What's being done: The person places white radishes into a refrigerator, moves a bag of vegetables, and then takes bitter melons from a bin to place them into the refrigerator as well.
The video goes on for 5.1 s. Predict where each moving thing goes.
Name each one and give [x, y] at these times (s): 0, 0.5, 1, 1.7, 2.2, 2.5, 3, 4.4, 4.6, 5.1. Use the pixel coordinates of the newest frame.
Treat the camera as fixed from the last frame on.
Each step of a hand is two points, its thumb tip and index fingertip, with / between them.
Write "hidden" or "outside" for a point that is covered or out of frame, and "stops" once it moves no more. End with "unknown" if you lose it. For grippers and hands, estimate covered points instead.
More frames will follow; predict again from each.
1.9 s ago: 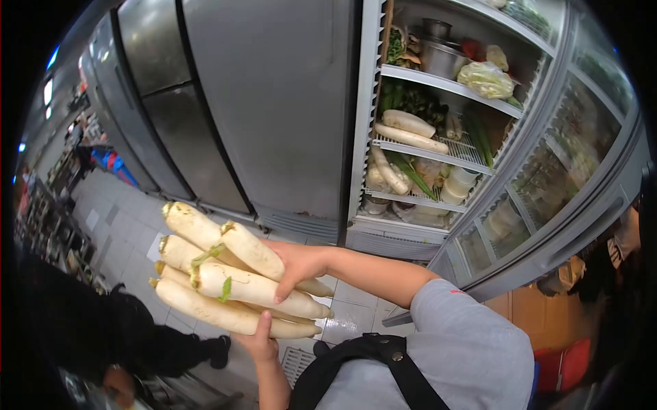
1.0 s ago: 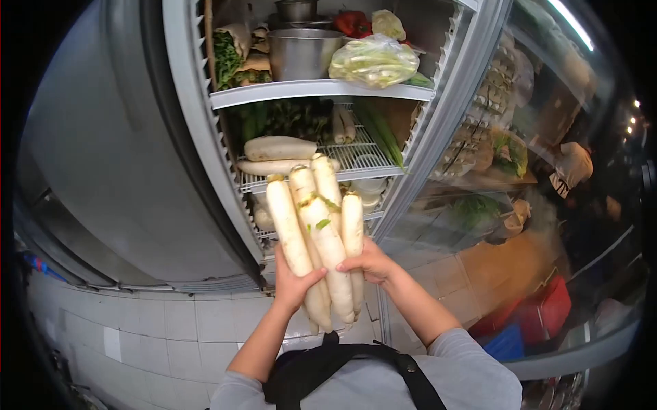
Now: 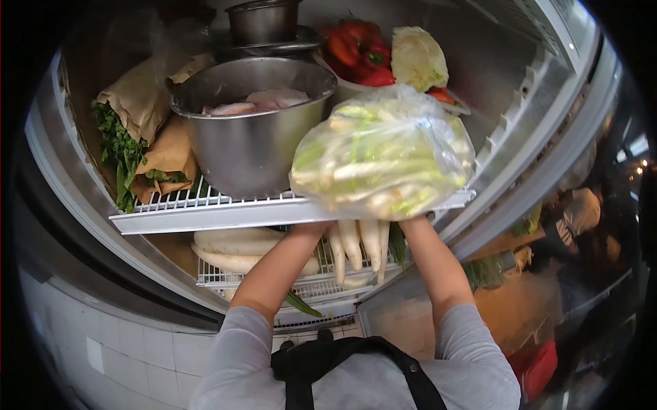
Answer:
bunch of white radishes: [357, 242] [356, 227] [346, 215] [349, 211] [342, 213] [339, 233] [321, 251] [237, 276] [238, 278] [243, 275]
slender white radish: hidden hidden hidden hidden hidden hidden hidden [314, 248] [354, 212] [362, 194]
left hand: [326, 178]/[332, 171] [330, 177]/[322, 169] [338, 223]/[320, 206] [341, 195]/[326, 197] [343, 211]/[338, 213] [351, 236]/[351, 233] [323, 279]/[310, 242] [221, 304]/[254, 257] [222, 302]/[253, 258] [224, 296]/[258, 261]
right hand: [381, 173]/[373, 171] [367, 181]/[375, 165] [366, 225]/[377, 203] [351, 200]/[345, 206] [356, 233]/[354, 227] [350, 287]/[362, 254] [329, 312]/[355, 268] [281, 313]/[280, 270] [359, 237]/[372, 218] [372, 206]/[379, 198]

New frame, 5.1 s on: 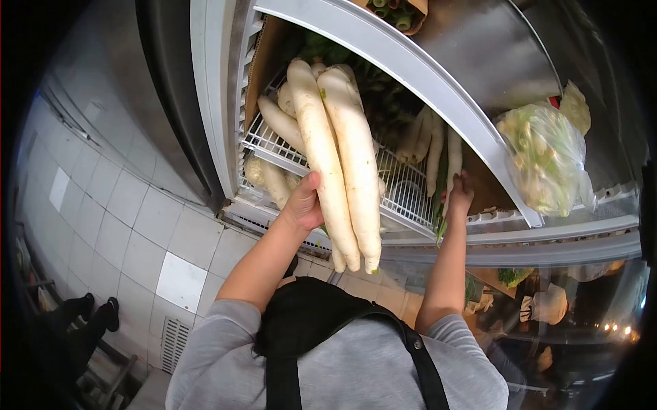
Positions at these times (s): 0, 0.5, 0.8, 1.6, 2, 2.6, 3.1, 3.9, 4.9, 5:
bunch of white radishes: [339, 159] [343, 154] [346, 154] [354, 161] [357, 162] [359, 161] [356, 156] [339, 146] [344, 135] [346, 135]
white radish: hidden hidden hidden hidden hidden hidden [372, 144] [443, 164] [442, 192] [435, 194]
slender white radish: [454, 159] [446, 140] [447, 144] [447, 157] [447, 139] [437, 136] [452, 160] hidden hidden hidden
left hand: [310, 170]/[355, 154] [322, 169]/[357, 156] [325, 173]/[359, 156] [334, 167]/[362, 154] [336, 165]/[365, 152] [343, 162]/[366, 153] [354, 175]/[370, 156] [361, 181]/[363, 155] [371, 180]/[363, 151] [371, 180]/[363, 150]
right hand: [454, 174]/[458, 172] [432, 159]/[450, 150] [428, 151]/[440, 138] [392, 143]/[411, 132] [457, 142]/[452, 139] [432, 152]/[447, 143] [374, 202]/[389, 172] [437, 181]/[450, 170] [449, 199]/[439, 181] [430, 206]/[433, 180]

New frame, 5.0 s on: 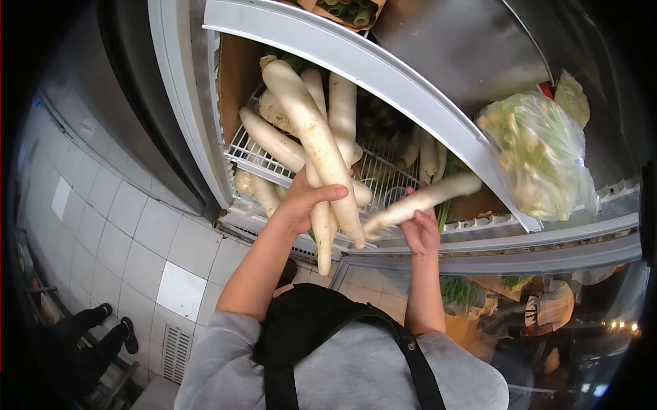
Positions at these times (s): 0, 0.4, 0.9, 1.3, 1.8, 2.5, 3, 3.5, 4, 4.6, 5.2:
bunch of white radishes: [320, 143] [319, 144] [323, 146] [323, 142] [320, 149] [317, 147] [334, 144] [330, 151] [320, 158] [311, 157] [304, 182]
white radish: [424, 201] [430, 202] [433, 203] [414, 215] stops
white radish: hidden hidden hidden hidden hidden hidden [329, 125] [399, 183] [448, 176] [415, 155] [415, 155]
left hand: [345, 189]/[341, 158] [344, 189]/[340, 159] [345, 190]/[341, 161] [348, 187]/[344, 160] [343, 186]/[330, 149] [343, 182]/[327, 146] [353, 187]/[337, 146] [333, 201]/[332, 156] [311, 219]/[315, 174] [307, 223]/[302, 176] [291, 255]/[287, 210]
right hand: [418, 213]/[422, 186] [403, 191]/[419, 171] [451, 186]/[449, 174] [432, 141]/[431, 133] [394, 118]/[402, 103] [410, 90]/[414, 88] [359, 196]/[363, 181] [415, 206]/[411, 204] [451, 192]/[469, 181] [414, 122]/[423, 110] [401, 58]/[416, 61]

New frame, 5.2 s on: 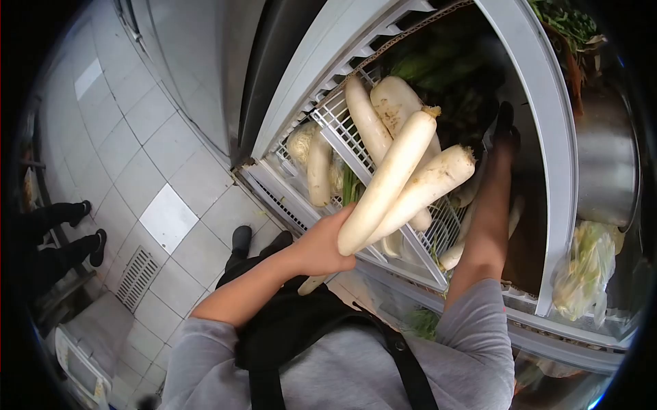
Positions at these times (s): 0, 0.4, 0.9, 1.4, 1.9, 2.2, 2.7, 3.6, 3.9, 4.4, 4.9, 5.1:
bunch of white radishes: [400, 190] [381, 190] [384, 202] [383, 202] [378, 201] [381, 195] [426, 239] [374, 191] [342, 185] [350, 185] [356, 189] [347, 189]
white radish: hidden hidden hidden hidden hidden hidden [458, 250] [486, 200] [480, 180] [478, 193] stops
long purple eggplant: [504, 119] hidden hidden hidden [490, 148] [480, 207] [469, 216] [448, 232] [448, 232] [449, 218] [453, 239] [453, 239]
left hand: [353, 257]/[366, 208] [338, 260]/[349, 209] [341, 266]/[353, 215] [340, 268]/[353, 217] [336, 269]/[348, 215] [338, 265]/[353, 216] [364, 279]/[388, 244] [317, 252]/[347, 219] [300, 254]/[325, 214] [316, 256]/[337, 217] [321, 265]/[344, 226] [314, 270]/[340, 220]
right hand: [504, 112]/[510, 119] [499, 115]/[498, 116] [463, 155]/[470, 152] [469, 161]/[468, 162] [490, 155]/[490, 159] [482, 225]/[486, 216] [475, 285]/[487, 233] [472, 215]/[475, 200] [472, 203]/[466, 189] [440, 238]/[453, 229] [463, 222]/[470, 220] [473, 202]/[470, 199]

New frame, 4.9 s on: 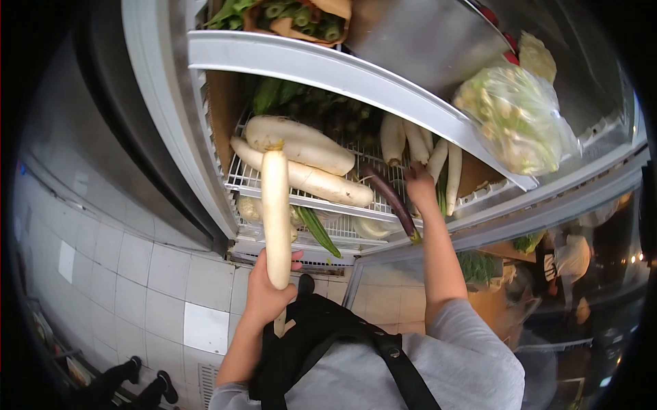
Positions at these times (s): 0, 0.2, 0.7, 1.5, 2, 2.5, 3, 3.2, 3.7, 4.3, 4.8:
bunch of white radishes: [276, 218] [277, 222] [283, 228] [268, 223] [284, 233] [298, 242] [280, 236] [285, 234] [283, 235] [285, 223] [294, 223]
white radish: [453, 176] [453, 176] [453, 176] [453, 176] [453, 176] [453, 176] [456, 157] [454, 152] [420, 130] [421, 144] [421, 144]
left hand: [291, 285]/[287, 249] [290, 292]/[283, 246] [294, 293]/[284, 250] [291, 288]/[284, 253] [301, 294]/[295, 260] [306, 303]/[306, 268] [299, 295]/[293, 260] [301, 294]/[296, 261] [299, 295]/[294, 262] [303, 283]/[298, 253] [308, 283]/[304, 249]
right hand: [404, 169]/[411, 162] [403, 146]/[402, 145] [397, 143]/[402, 137] [381, 160]/[386, 142] [396, 149]/[399, 136] [415, 143]/[421, 142] [453, 176]/[464, 166] [450, 169]/[464, 155] [402, 142]/[411, 129] [424, 173]/[447, 159] [434, 131]/[445, 117]

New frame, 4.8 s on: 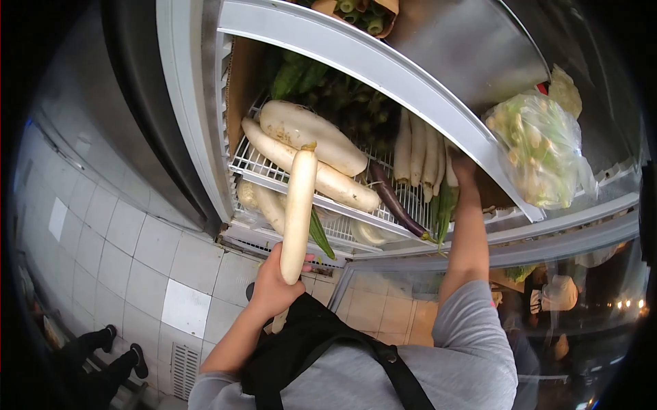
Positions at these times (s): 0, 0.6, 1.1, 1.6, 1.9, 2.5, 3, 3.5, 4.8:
bunch of white radishes: [298, 217] [293, 204] [408, 178] [429, 134] [426, 129] [425, 152] stops
thick white radish: [313, 136] [313, 136] [313, 136] [313, 136] [313, 136] [336, 149] [443, 161] [365, 174] [268, 220]
white radish: [452, 167] [438, 150] stops
left hand: [300, 282]/[301, 246] [311, 272]/[301, 235] [381, 247]/[369, 200] [352, 265]/[348, 233] [343, 255]/[339, 226] [318, 240]/[312, 216] [341, 236]/[338, 214] [357, 214]/[336, 179] [288, 239]/[270, 209]
right hand: [449, 147]/[462, 135] [381, 209]/[376, 192] [404, 223]/[420, 199] [424, 143]/[437, 133] [413, 132]/[428, 118] [354, 181]/[375, 148] [445, 176]/[451, 173] [388, 217]/[400, 184] [356, 144]/[356, 134]

